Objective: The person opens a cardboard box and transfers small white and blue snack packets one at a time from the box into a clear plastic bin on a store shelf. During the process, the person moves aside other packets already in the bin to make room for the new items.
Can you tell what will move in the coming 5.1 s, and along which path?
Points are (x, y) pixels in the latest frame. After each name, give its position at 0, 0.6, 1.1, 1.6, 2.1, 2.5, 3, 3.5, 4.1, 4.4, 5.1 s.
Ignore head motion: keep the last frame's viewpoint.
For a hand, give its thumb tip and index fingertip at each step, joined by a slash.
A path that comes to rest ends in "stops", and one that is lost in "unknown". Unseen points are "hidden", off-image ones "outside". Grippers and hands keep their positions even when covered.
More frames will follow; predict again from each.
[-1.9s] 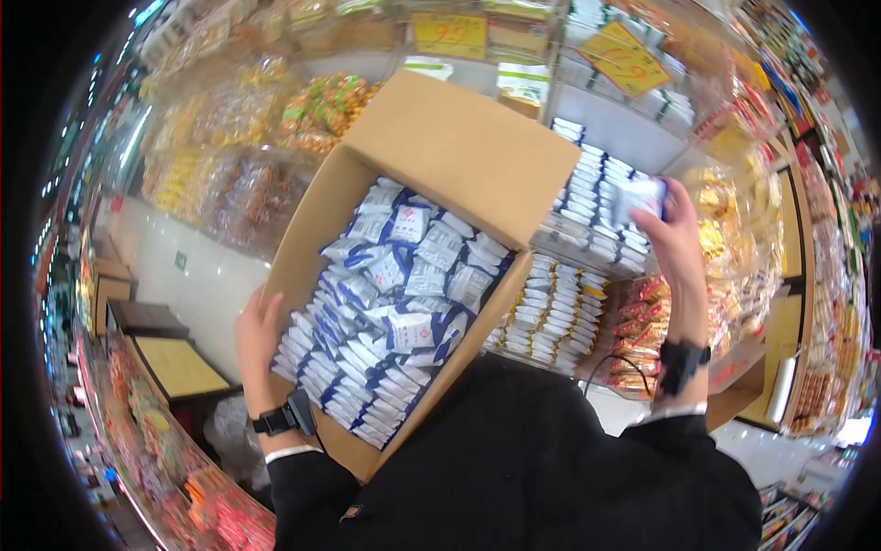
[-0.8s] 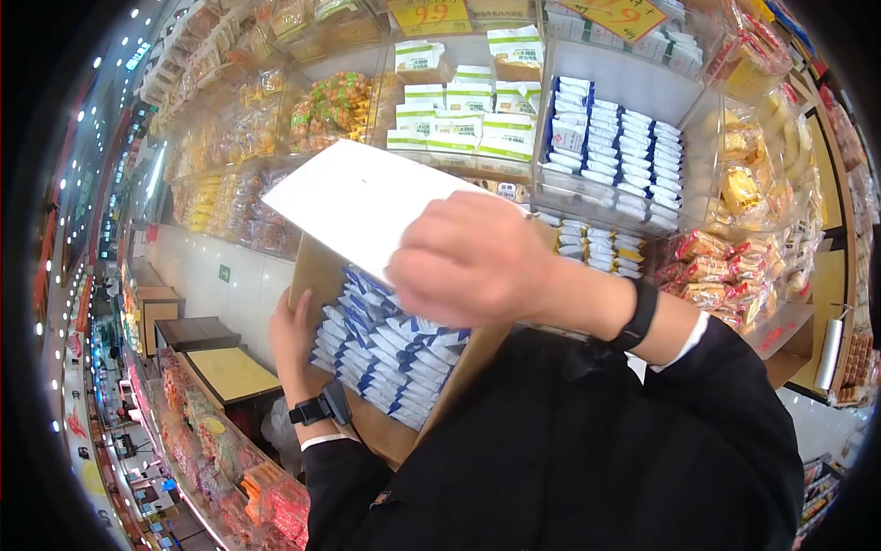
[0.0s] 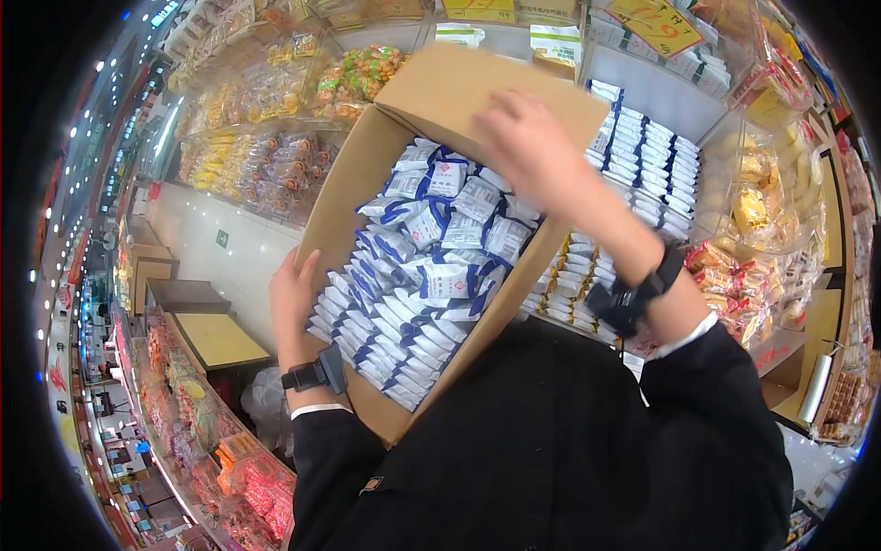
open cardboard box: (427, 255) (432, 232) (435, 233) (433, 232) (430, 234) (426, 236) (434, 236) (437, 233) (438, 231) (442, 229) (431, 228)
white and blue snack packet: (446, 284) (406, 293) (608, 136) hidden hidden hidden hidden hidden hidden hidden hidden
white and blue snack packet: hidden hidden hidden hidden hidden (472, 255) (664, 221) (601, 135) (583, 150) hidden hidden
right hand: (475, 164)/(469, 149) (447, 293)/(431, 268) (616, 150)/(615, 126) (594, 131)/(594, 118) (427, 293)/(422, 293) (494, 247)/(459, 179) (658, 223)/(669, 201) (594, 137)/(602, 123) (590, 162)/(590, 136) (588, 151)/(592, 127) (624, 68)/(635, 64)

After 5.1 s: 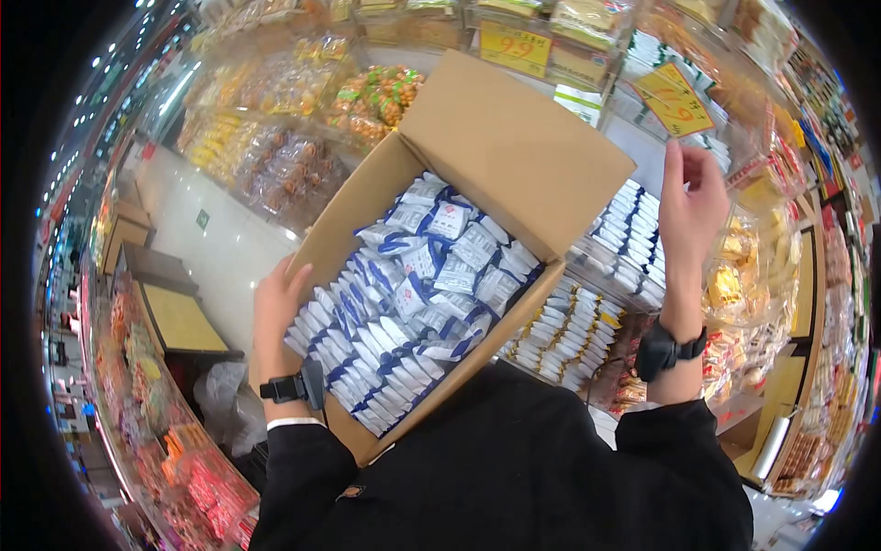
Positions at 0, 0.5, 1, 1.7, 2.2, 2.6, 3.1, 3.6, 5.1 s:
white and blue snack packet: hidden hidden (467, 285) (582, 217) hidden hidden hidden hidden hidden
white and blue snack packet: hidden hidden hidden hidden hidden hidden (377, 237) (647, 223) hidden
right hand: (642, 158)/(652, 155) (414, 307)/(406, 298) (474, 310)/(473, 266) (585, 227)/(588, 210) (624, 192)/(630, 182) (457, 286)/(428, 277) (418, 266)/(401, 255) (655, 262)/(669, 246) (436, 245)/(432, 238)

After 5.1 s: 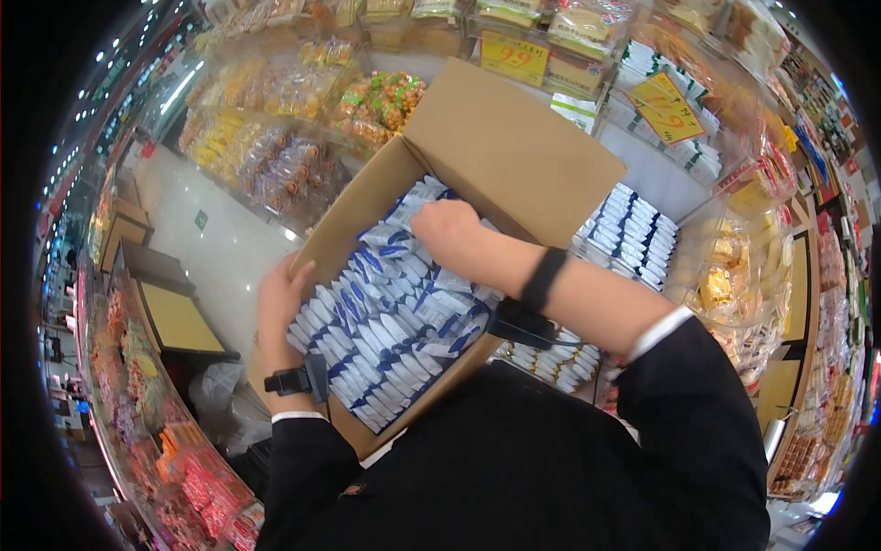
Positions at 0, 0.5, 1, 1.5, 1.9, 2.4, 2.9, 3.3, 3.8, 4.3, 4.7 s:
open cardboard box: (410, 269) (414, 266) (427, 269) stops
white and blue snack packet: hidden hidden (689, 257) (667, 261) (643, 187) (629, 182) (633, 183) (631, 183) (628, 188) (624, 214) (605, 252)
right hand: (436, 244)/(432, 238) (437, 247)/(442, 211) (695, 270)/(679, 250) (666, 258)/(680, 239) (645, 196)/(653, 182) (632, 187)/(641, 181) (639, 187)/(647, 185) (638, 191)/(642, 190) (635, 196)/(643, 190) (638, 211)/(639, 216) (621, 263)/(620, 264)

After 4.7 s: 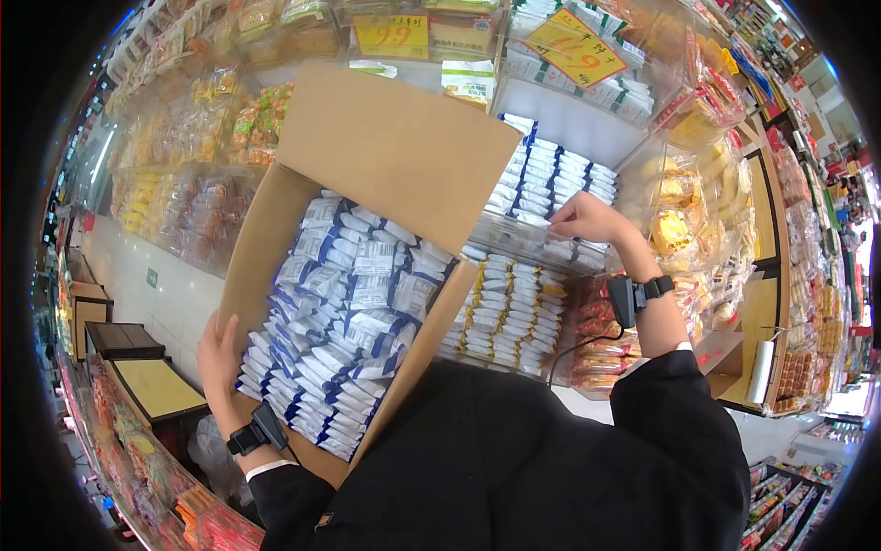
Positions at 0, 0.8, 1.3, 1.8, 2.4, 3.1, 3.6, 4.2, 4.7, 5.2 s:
white and blue snack packet: (534, 222) (519, 227) hidden hidden hidden (534, 215) (534, 215) (534, 215) (533, 216) (549, 139)
white and blue snack packet: hidden hidden hidden hidden (345, 302) (614, 186) (548, 140) (547, 135) (551, 137) hidden
right hand: (554, 230)/(554, 231) (536, 225)/(535, 222) (538, 202)/(535, 203) (380, 304)/(387, 298) (378, 318)/(329, 242) (607, 197)/(632, 143) (555, 144)/(549, 135) (551, 141)/(558, 142) (534, 231)/(536, 210) (555, 148)/(560, 136)

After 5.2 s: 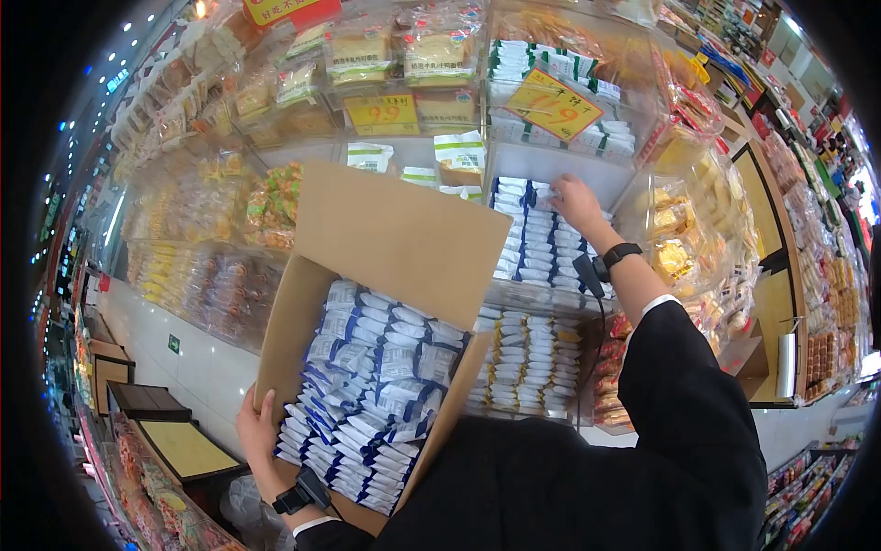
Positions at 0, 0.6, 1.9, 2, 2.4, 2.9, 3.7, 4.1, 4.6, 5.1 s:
open cardboard box: (377, 361) (376, 366) (360, 357) (368, 361) (377, 366) (362, 361) (370, 359) (374, 361) stops
white and blue snack packet: (542, 196) (543, 203) (552, 231) (552, 231) hidden hidden hidden hidden hidden hidden
white and blue snack packet: hidden hidden hidden hidden hidden hidden (469, 369) (579, 240) (543, 206) (541, 205)
right hand: (550, 202)/(552, 189) (544, 208)/(551, 193) outside outside outside (394, 378)/(382, 367) (451, 393)/(446, 340) (575, 248)/(586, 224) (554, 218)/(552, 199) (543, 216)/(549, 204)

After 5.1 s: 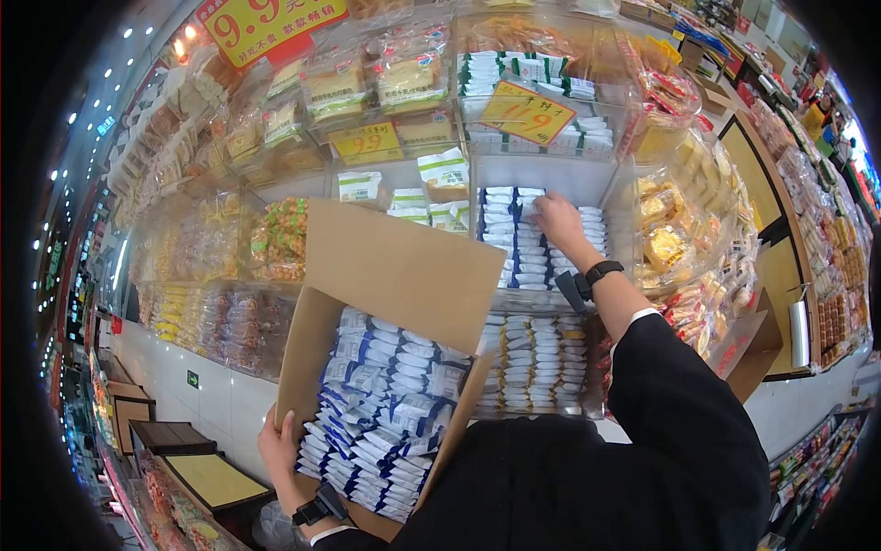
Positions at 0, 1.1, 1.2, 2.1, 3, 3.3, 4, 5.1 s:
open cardboard box: (388, 379) (367, 382) (368, 382) (381, 381) stops
white and blue snack packet: (530, 209) (598, 287) (598, 287) hidden hidden hidden hidden hidden
white and blue snack packet: hidden hidden hidden hidden (558, 225) (533, 219) stops
right hand: (532, 220)/(537, 209) (669, 490)/(632, 520) (662, 494)/(628, 523) (417, 409)/(411, 401) (556, 237)/(565, 208) (536, 224)/(541, 211) (557, 224)/(565, 207) (533, 226)/(535, 217)

